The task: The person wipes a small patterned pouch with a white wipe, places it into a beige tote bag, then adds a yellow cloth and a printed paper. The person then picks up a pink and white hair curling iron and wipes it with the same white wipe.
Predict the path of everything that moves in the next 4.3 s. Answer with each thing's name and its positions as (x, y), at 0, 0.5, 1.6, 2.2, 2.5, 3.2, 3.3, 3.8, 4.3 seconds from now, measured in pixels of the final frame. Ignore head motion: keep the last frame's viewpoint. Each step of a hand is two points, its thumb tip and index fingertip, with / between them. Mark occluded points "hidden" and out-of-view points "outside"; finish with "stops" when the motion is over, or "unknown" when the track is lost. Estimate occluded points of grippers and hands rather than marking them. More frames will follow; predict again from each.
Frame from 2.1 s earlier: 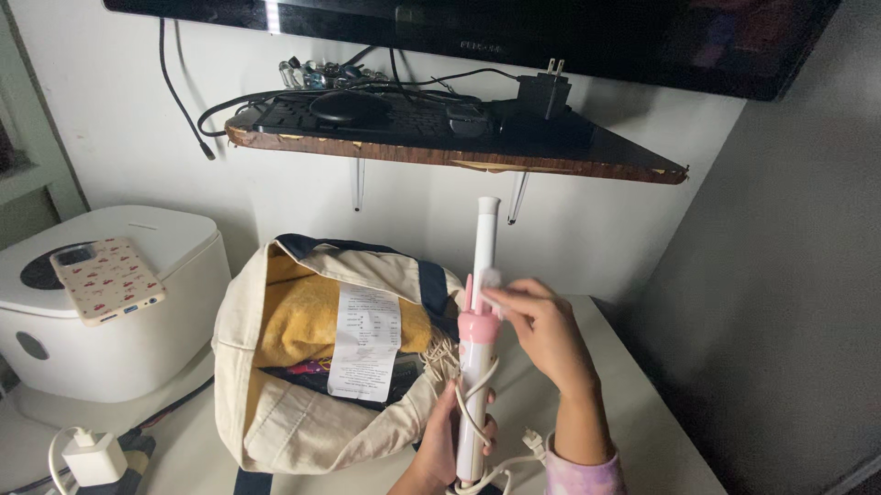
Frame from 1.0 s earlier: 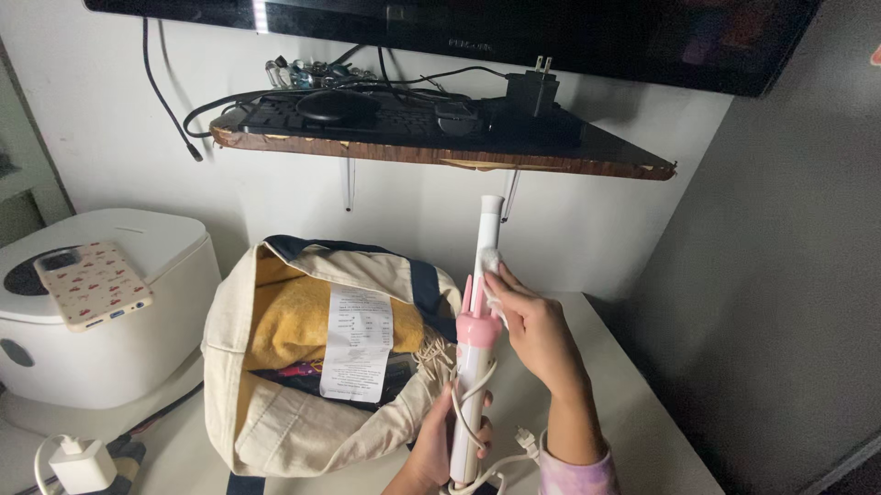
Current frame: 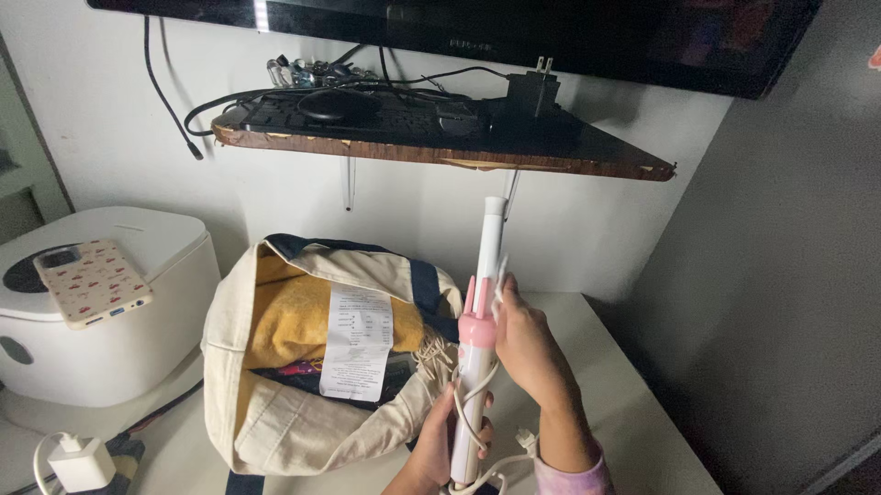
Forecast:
white wipe: (500, 281) (473, 267) (474, 287) (465, 277) (502, 284) (487, 296) (491, 286) (477, 301) (484, 290)
right hand: (501, 306)/(507, 270) (506, 283)/(502, 252) (505, 285)/(477, 300) (504, 275)/(489, 262) (502, 289)/(497, 271) (490, 315)/(481, 283) (497, 305)/(491, 270) (488, 335)/(463, 315) (489, 322)/(470, 295)

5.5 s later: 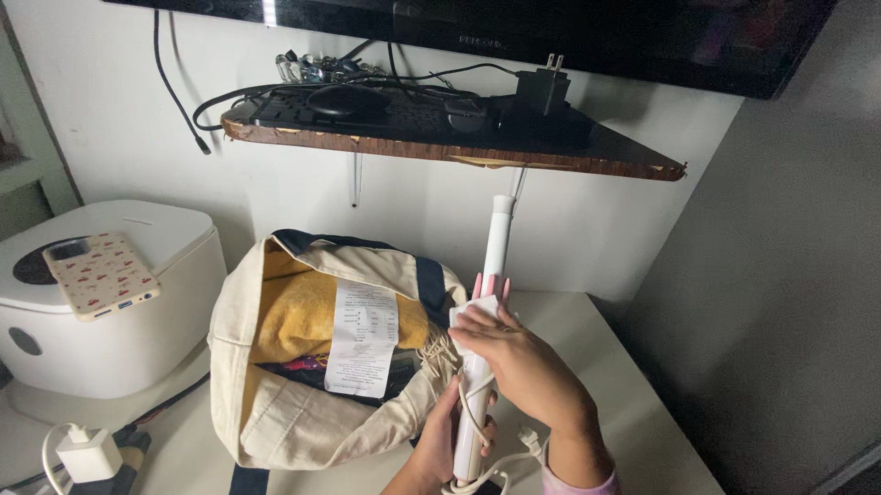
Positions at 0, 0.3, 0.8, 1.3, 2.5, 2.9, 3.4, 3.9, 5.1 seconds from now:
white wipe: (475, 312) (479, 291) (481, 322) (492, 312) (485, 386) (482, 344) (473, 365) (470, 334) (475, 352)
right hand: (487, 350)/(457, 330) (491, 320)/(466, 294) (493, 344)/(480, 331) (494, 336)/(497, 324) (493, 383)/(489, 372) (490, 342)/(481, 329) (481, 361)/(471, 349) (480, 349)/(472, 335) (494, 343)/(478, 329)

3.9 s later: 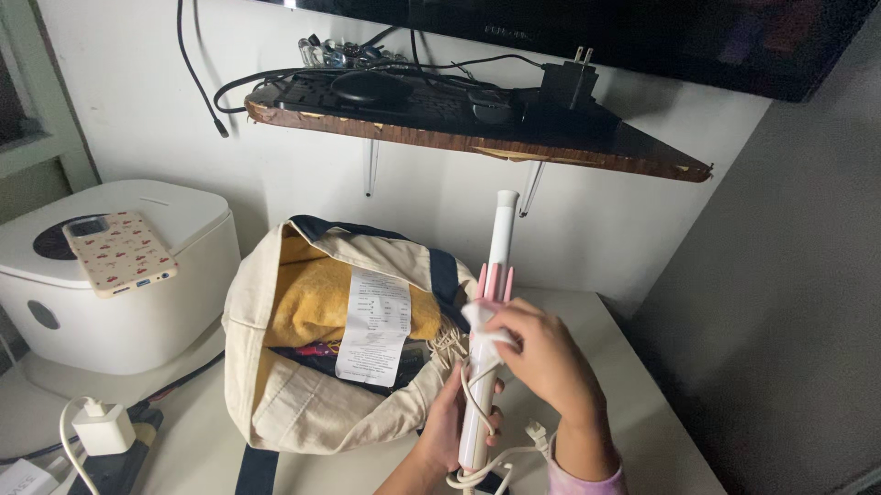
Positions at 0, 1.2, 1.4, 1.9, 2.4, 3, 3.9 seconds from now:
pink and white curling iron: (486, 334) (487, 333) (479, 329) (476, 326) (473, 326) (486, 332) (516, 369)
white wipe: (485, 327) (488, 345) (474, 330) (484, 351) (485, 372) (514, 288) (555, 368)
left hand: (454, 365)/(492, 379) (454, 365)/(492, 379) (451, 364)/(491, 382) (447, 363)/(489, 382) (446, 362)/(484, 377) (455, 365)/(493, 382) (511, 413)/(503, 392)
right hand: (494, 343)/(486, 329) (508, 338)/(492, 323) (494, 326)/(479, 312) (501, 355)/(489, 344) (499, 370)/(493, 364) (525, 297)/(524, 283) (558, 370)/(557, 360)

